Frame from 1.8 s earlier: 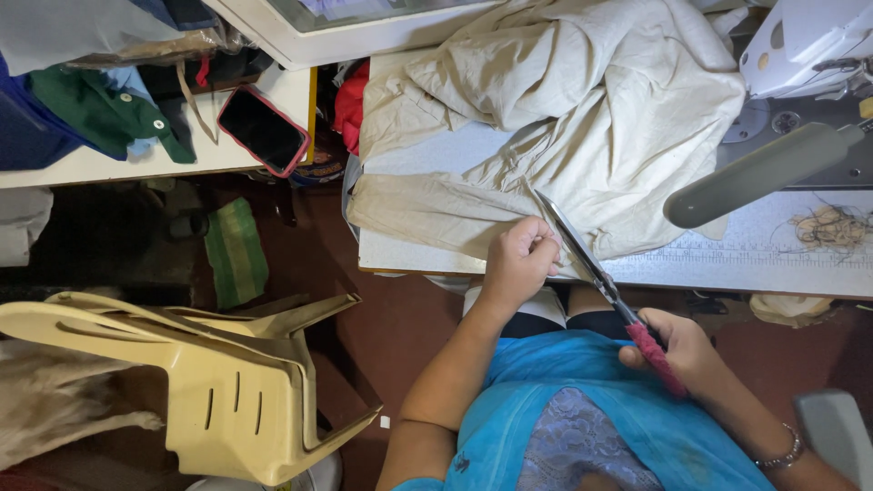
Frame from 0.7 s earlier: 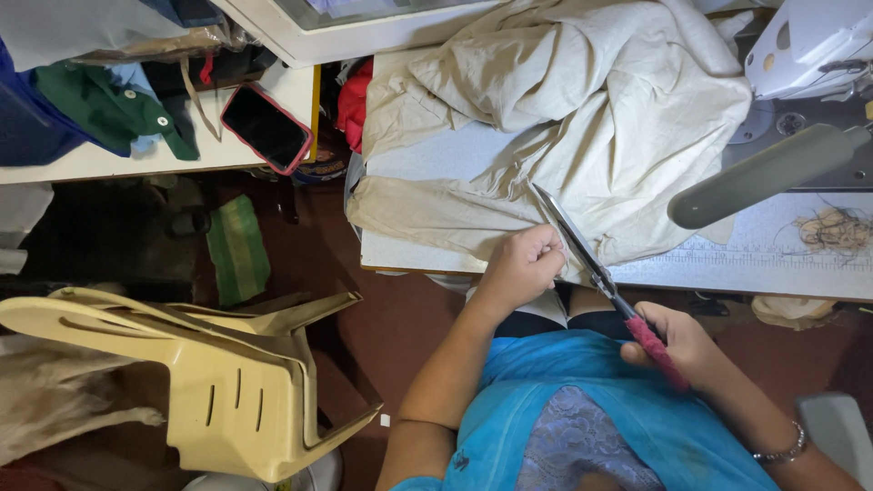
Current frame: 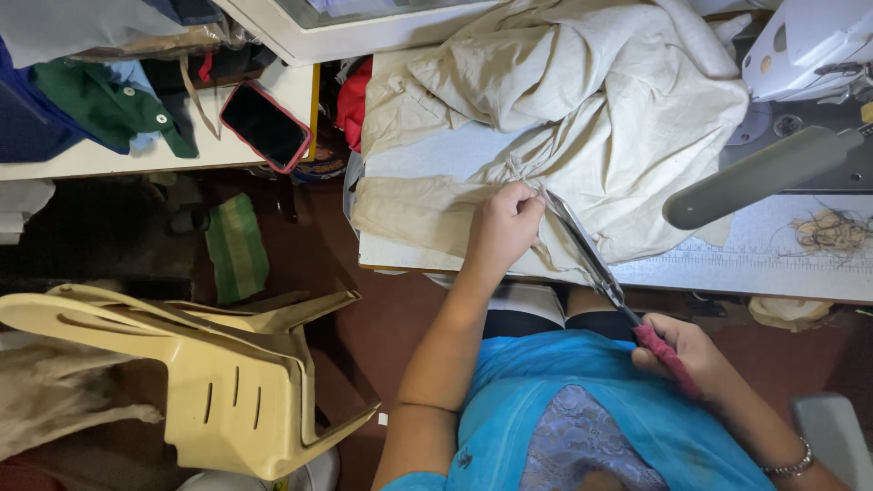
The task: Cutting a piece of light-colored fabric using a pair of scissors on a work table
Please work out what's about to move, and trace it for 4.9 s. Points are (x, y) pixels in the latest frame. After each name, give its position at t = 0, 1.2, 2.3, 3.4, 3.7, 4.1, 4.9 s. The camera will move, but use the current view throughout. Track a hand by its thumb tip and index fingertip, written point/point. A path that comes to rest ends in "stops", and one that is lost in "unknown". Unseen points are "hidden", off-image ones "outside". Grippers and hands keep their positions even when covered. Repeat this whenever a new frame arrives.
left hand: (540, 200)/(529, 221) (542, 233)/(545, 240) (557, 248)/(559, 255) (530, 214)/(534, 227) (527, 215)/(530, 226) (526, 220)/(528, 233) (525, 219)/(522, 233)
right hand: (630, 355)/(654, 353) (609, 367)/(636, 359) (616, 362)/(640, 358) (619, 365)/(642, 359) (617, 366)/(644, 360) (615, 363)/(643, 353) (615, 358)/(649, 351)

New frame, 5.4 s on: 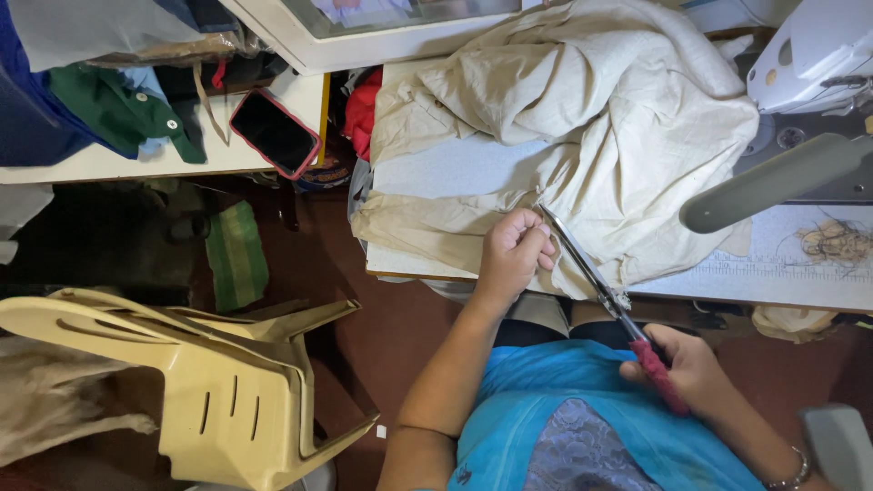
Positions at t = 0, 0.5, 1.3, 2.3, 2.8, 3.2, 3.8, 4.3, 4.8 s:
left hand: (545, 228)/(544, 240) (542, 220)/(535, 227) (536, 218)/(540, 226) (534, 220)/(536, 229) (537, 222)/(541, 232) (543, 223)/(542, 230) (542, 225)/(539, 231) (538, 224)/(537, 233) (536, 210)/(533, 209)

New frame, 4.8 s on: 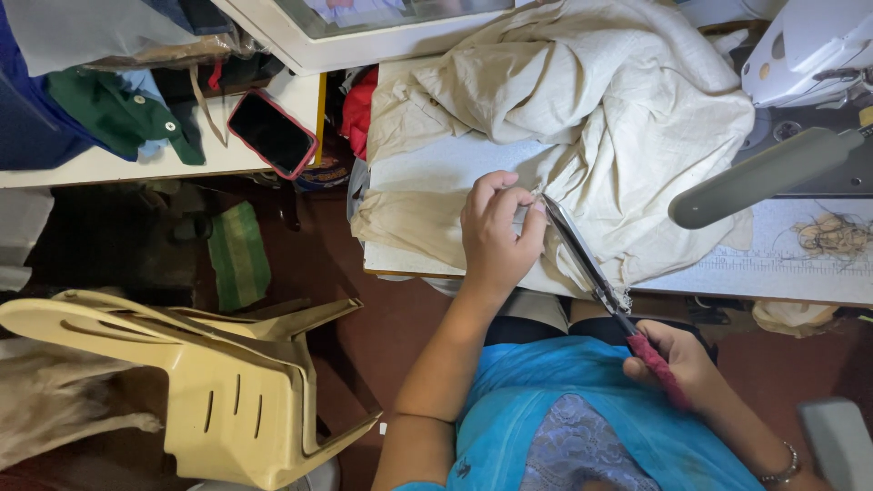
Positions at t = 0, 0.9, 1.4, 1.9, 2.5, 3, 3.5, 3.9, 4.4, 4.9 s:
large scissors with pink-wrapped handle: (615, 303) (615, 304) (610, 301) (604, 296) (599, 290) (598, 289) (600, 291) (606, 300) stops
left hand: (533, 206)/(529, 205) (528, 203)/(531, 212) (536, 213)/(536, 219) (538, 213)/(539, 223) (538, 222)/(538, 230) (537, 225)/(536, 235) (527, 219)/(532, 227) (530, 220)/(528, 227) (542, 222)/(538, 227) (537, 227)/(531, 228)
right hand: (622, 364)/(650, 362) (622, 367)/(651, 363) (613, 364)/(644, 358) (607, 355)/(640, 353) (603, 352)/(633, 345) (602, 349)/(634, 345) (606, 352)/(638, 350) (615, 359)/(641, 353) stops

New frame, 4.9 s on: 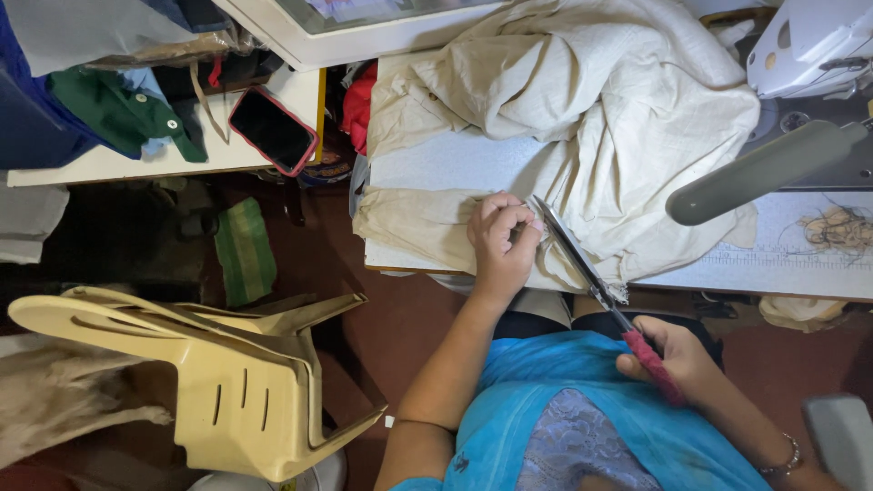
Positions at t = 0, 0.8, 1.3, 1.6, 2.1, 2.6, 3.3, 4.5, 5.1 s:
large scissors with pink-wrapped handle: (607, 300) (600, 296) (599, 297) (600, 297) (598, 297) (622, 276) (744, 322) hidden (819, 190)
cream fabric garment: (595, 136) (592, 136) (592, 138) (592, 138) (594, 136) (590, 139) (586, 138) (586, 138) (569, 144)
left hand: (538, 225)/(532, 226) (537, 228)/(532, 234) (534, 236)/(528, 241) (534, 238)/(531, 244) (532, 239)/(532, 243) (465, 194)/(465, 203) (482, 200)/(461, 163) (481, 198)/(463, 163) (469, 260)/(460, 245)
right hand: (616, 362)/(645, 358) (605, 358)/(638, 353) (609, 358)/(642, 353) (609, 359)/(645, 352) (607, 355)/(644, 354) (636, 338)/(669, 333) (762, 393)/(811, 389) unknown

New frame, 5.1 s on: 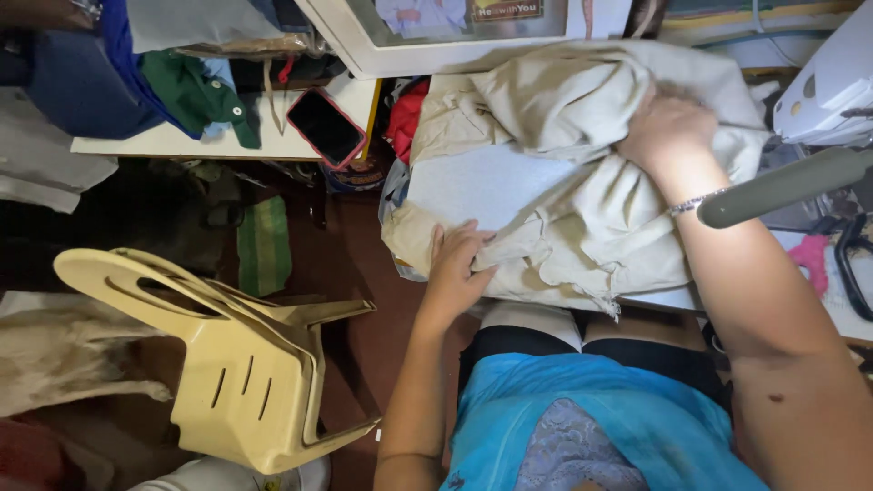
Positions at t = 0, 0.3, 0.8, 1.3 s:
cream fabric garment: (600, 170) (575, 169) (651, 88) (637, 116)
left hand: (493, 266)/(487, 251) (435, 245)/(431, 222) (441, 200)/(449, 169) (475, 204)/(475, 188)
right hand: (612, 135)/(644, 79) (627, 120)/(631, 107) (701, 79)/(726, 39) (629, 193)/(608, 159)

